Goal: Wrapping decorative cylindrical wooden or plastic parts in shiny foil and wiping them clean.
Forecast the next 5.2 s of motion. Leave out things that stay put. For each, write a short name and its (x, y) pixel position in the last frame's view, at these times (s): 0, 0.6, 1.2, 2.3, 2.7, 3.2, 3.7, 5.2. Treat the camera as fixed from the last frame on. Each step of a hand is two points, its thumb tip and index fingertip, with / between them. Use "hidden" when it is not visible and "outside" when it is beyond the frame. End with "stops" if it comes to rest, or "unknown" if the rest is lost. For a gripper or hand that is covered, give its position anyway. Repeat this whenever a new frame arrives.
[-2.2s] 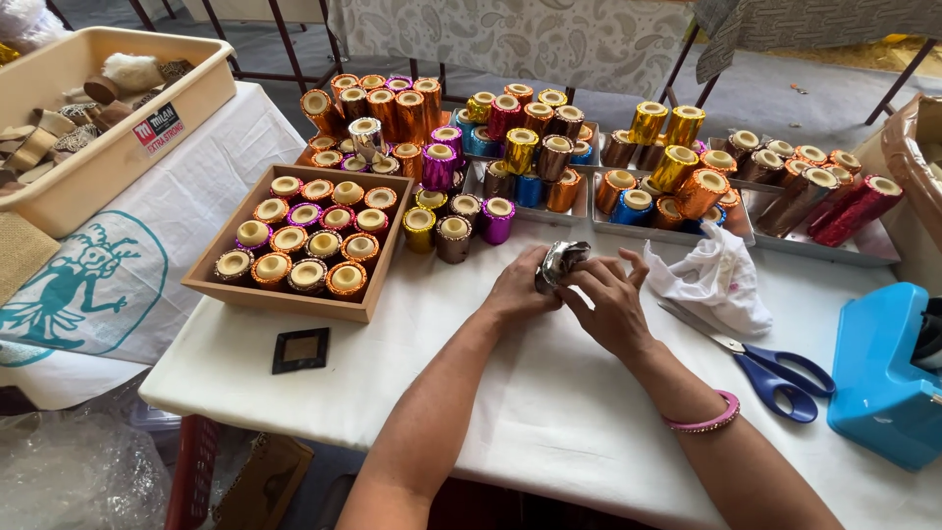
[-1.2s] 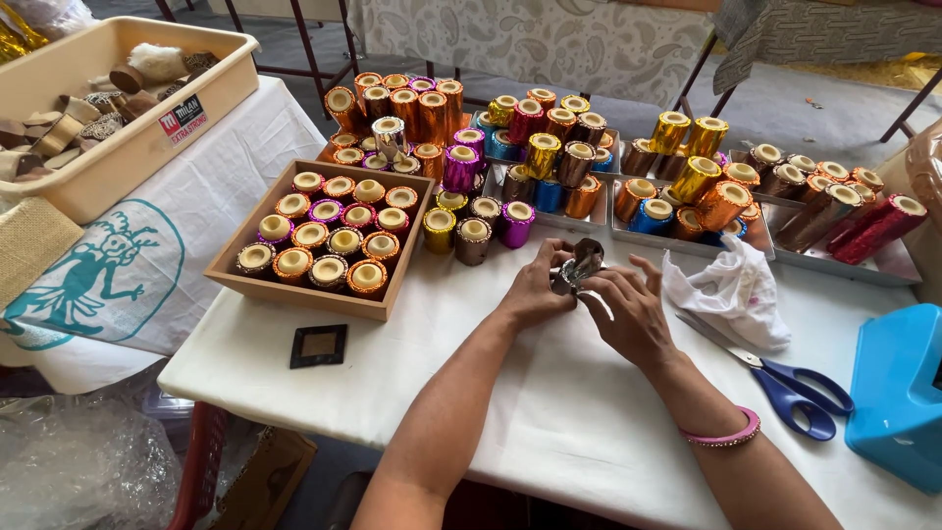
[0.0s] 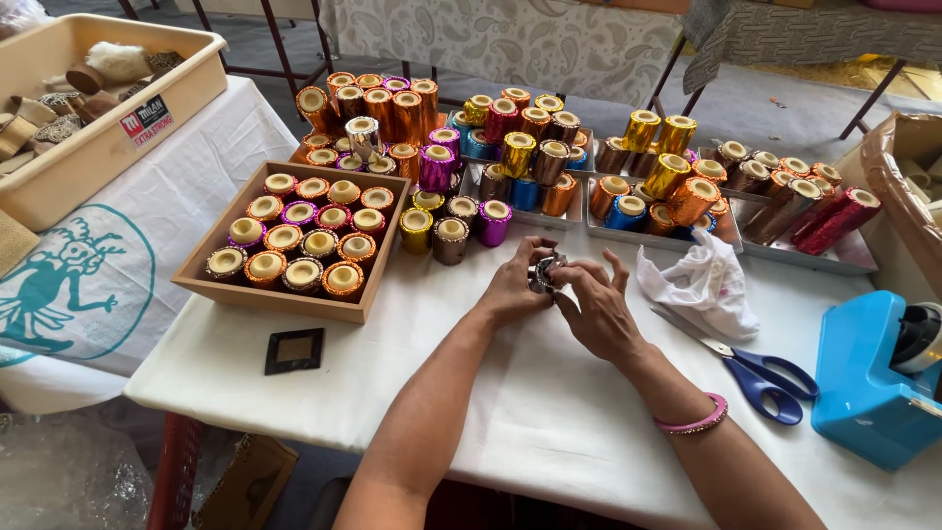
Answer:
silver foil-wrapped cylinder: (546, 274) (548, 273) (549, 277) (557, 279) (567, 277) (567, 277) (564, 274) (563, 285)
left hand: (560, 294)/(549, 244) (563, 298)/(544, 252) (568, 302)/(550, 251) (568, 296)/(558, 268) (565, 295)/(563, 279) (565, 296)/(562, 280) (562, 296)/(557, 278) (568, 304)/(561, 284)

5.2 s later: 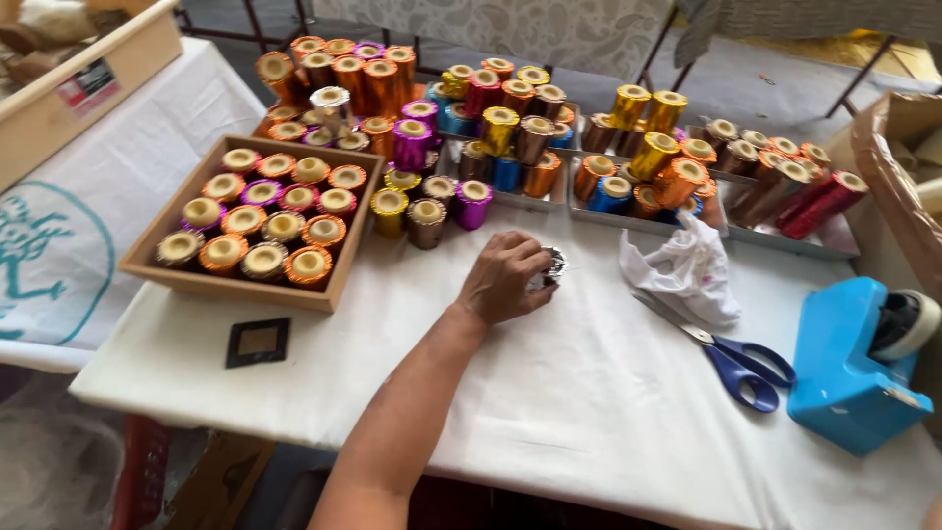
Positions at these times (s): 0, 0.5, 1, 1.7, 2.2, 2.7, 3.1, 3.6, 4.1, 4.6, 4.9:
cream plastic tube insert: hidden hidden hidden (555, 252) (551, 253) (554, 254) (555, 253) (556, 255) (565, 244) (653, 206) hidden
left hand: (553, 288)/(546, 267) (553, 286)/(543, 267) (552, 287)/(544, 267) (552, 287)/(554, 259) (549, 282)/(546, 256) (552, 281)/(547, 261) (550, 283)/(551, 258) (555, 279)/(553, 251) (556, 285)/(547, 245) (560, 275)/(555, 244) (555, 266)/(546, 247)

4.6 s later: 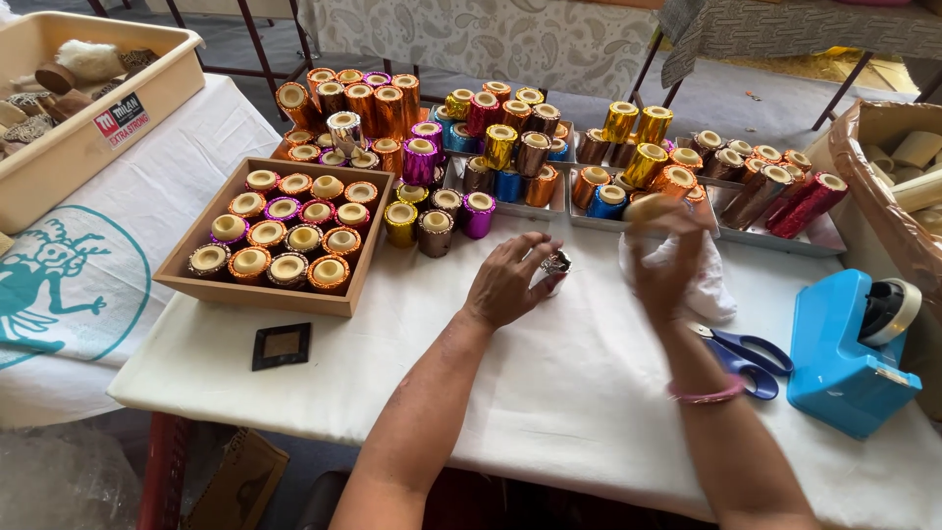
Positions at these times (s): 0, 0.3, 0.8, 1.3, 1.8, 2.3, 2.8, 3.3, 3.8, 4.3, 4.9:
silver foil-wrapped cylinder: (553, 269) (554, 272) (549, 268) (563, 255) (546, 253) (548, 258) (554, 265) (526, 245) (523, 250) (517, 254) (522, 259)
blue-handled scissors: (724, 350) (724, 350) (724, 350) (724, 350) (724, 350) (724, 350) (715, 336) (723, 354) (626, 237) (622, 270) (618, 280)
left hand: (563, 278)/(557, 249) (558, 270)/(549, 253) (563, 291)/(541, 222) (548, 282)/(543, 236) (543, 255)/(530, 238) (544, 260)/(528, 238) (535, 287)/(530, 255) (535, 267)/(523, 229) (537, 246)/(528, 226) (520, 246)/(526, 230) (533, 250)/(538, 240)
right hand: (679, 227)/(698, 221) (867, 204)/(919, 195) (558, 267)/(556, 244) (587, 252)/(602, 238) (593, 246)/(609, 236) (581, 255)/(584, 246) (763, 366)/(763, 347) (753, 392)/(756, 365) (633, 283)/(653, 238) (638, 304)/(651, 279) (646, 308)/(643, 289)

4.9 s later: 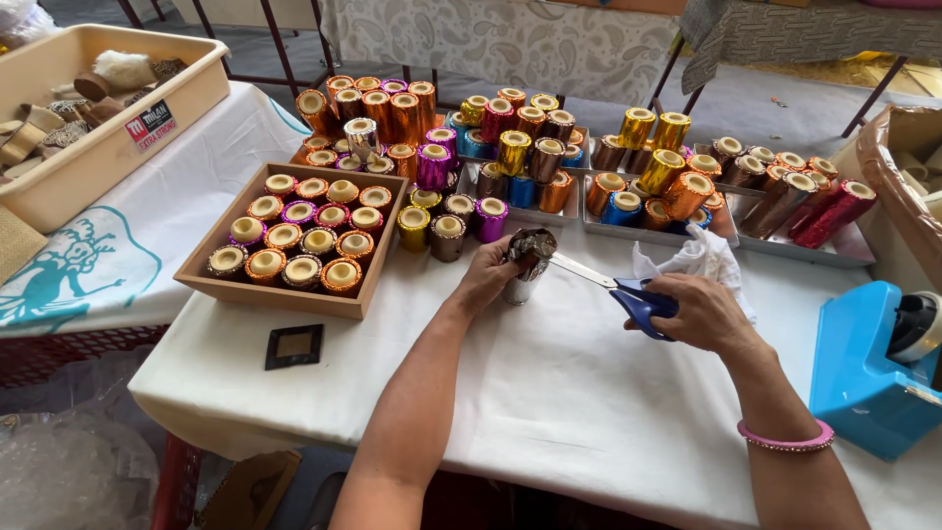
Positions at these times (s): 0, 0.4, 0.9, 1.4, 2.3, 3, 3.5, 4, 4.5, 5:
left hand: (535, 257)/(541, 247) (534, 257)/(542, 244) (540, 262)/(543, 261) (544, 266)/(548, 265) (535, 257)/(540, 254) (537, 257)/(541, 255) (538, 259)/(544, 256) (539, 261)/(542, 261) stops

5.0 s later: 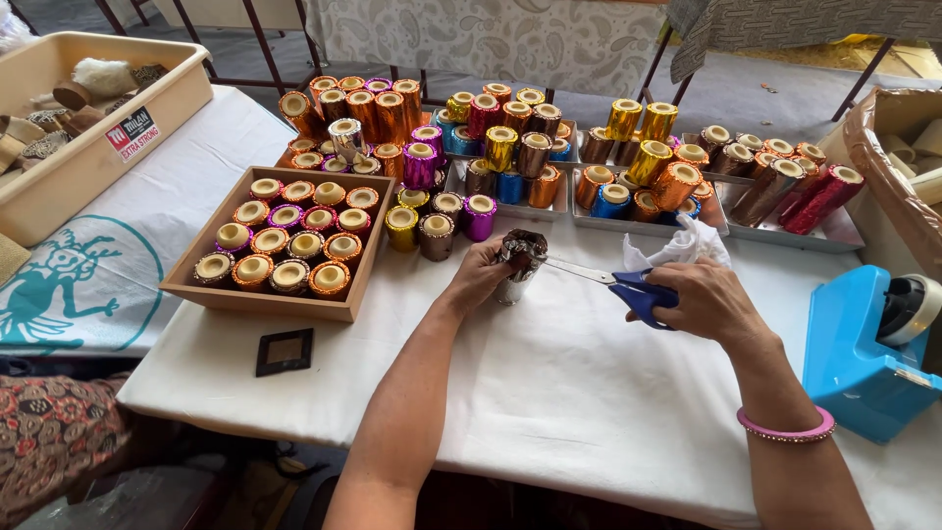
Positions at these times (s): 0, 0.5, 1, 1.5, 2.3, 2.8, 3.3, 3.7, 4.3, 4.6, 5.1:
silver foil-wrapped cylinder: (518, 265) (519, 266) (521, 266) (522, 268) (515, 269) (528, 269) (527, 271) (530, 274) stops
right hand: (654, 307)/(648, 284) (649, 309)/(652, 286) (651, 308)/(653, 287) (650, 310)/(653, 287) (649, 305)/(657, 283) (654, 313)/(649, 288) (654, 307)/(650, 291) (653, 309)/(651, 291) (650, 309)/(653, 290) (646, 310)/(648, 287) (634, 311)/(647, 288)

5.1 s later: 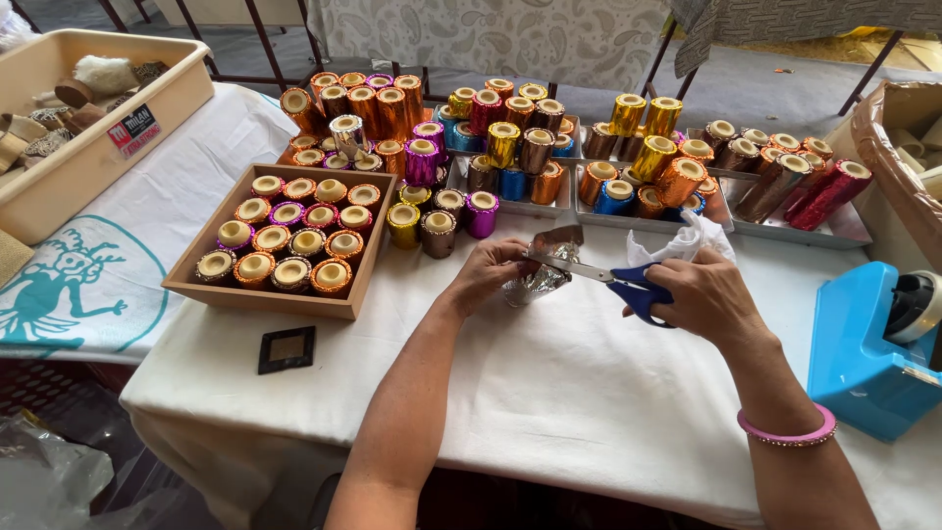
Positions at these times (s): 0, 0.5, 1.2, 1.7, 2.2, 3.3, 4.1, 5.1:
silver foil-wrapped cylinder: (537, 275) (536, 275) (534, 279) (537, 267) (537, 272) (521, 252) (517, 246) (527, 253)
blue-handled scissors: (615, 280) (613, 282) (611, 281) (632, 289) (611, 293) (616, 266) stops
strip of foil scrap: hidden hidden hidden (533, 232) (541, 246) (757, 42) hidden hidden
left hand: (536, 263)/(544, 261) (536, 264)/(545, 262) (537, 264)/(546, 261) (533, 251)/(536, 240) (548, 273)/(549, 256) (528, 282)/(513, 202) (529, 266)/(494, 225) (529, 269)/(523, 242)
right hand: (639, 307)/(652, 284) (635, 310)/(649, 286) (631, 308)/(646, 288) (667, 312)/(668, 283) (638, 319)/(640, 285) (540, 216)/(553, 190) (535, 258)/(534, 239) (531, 265)/(537, 252)

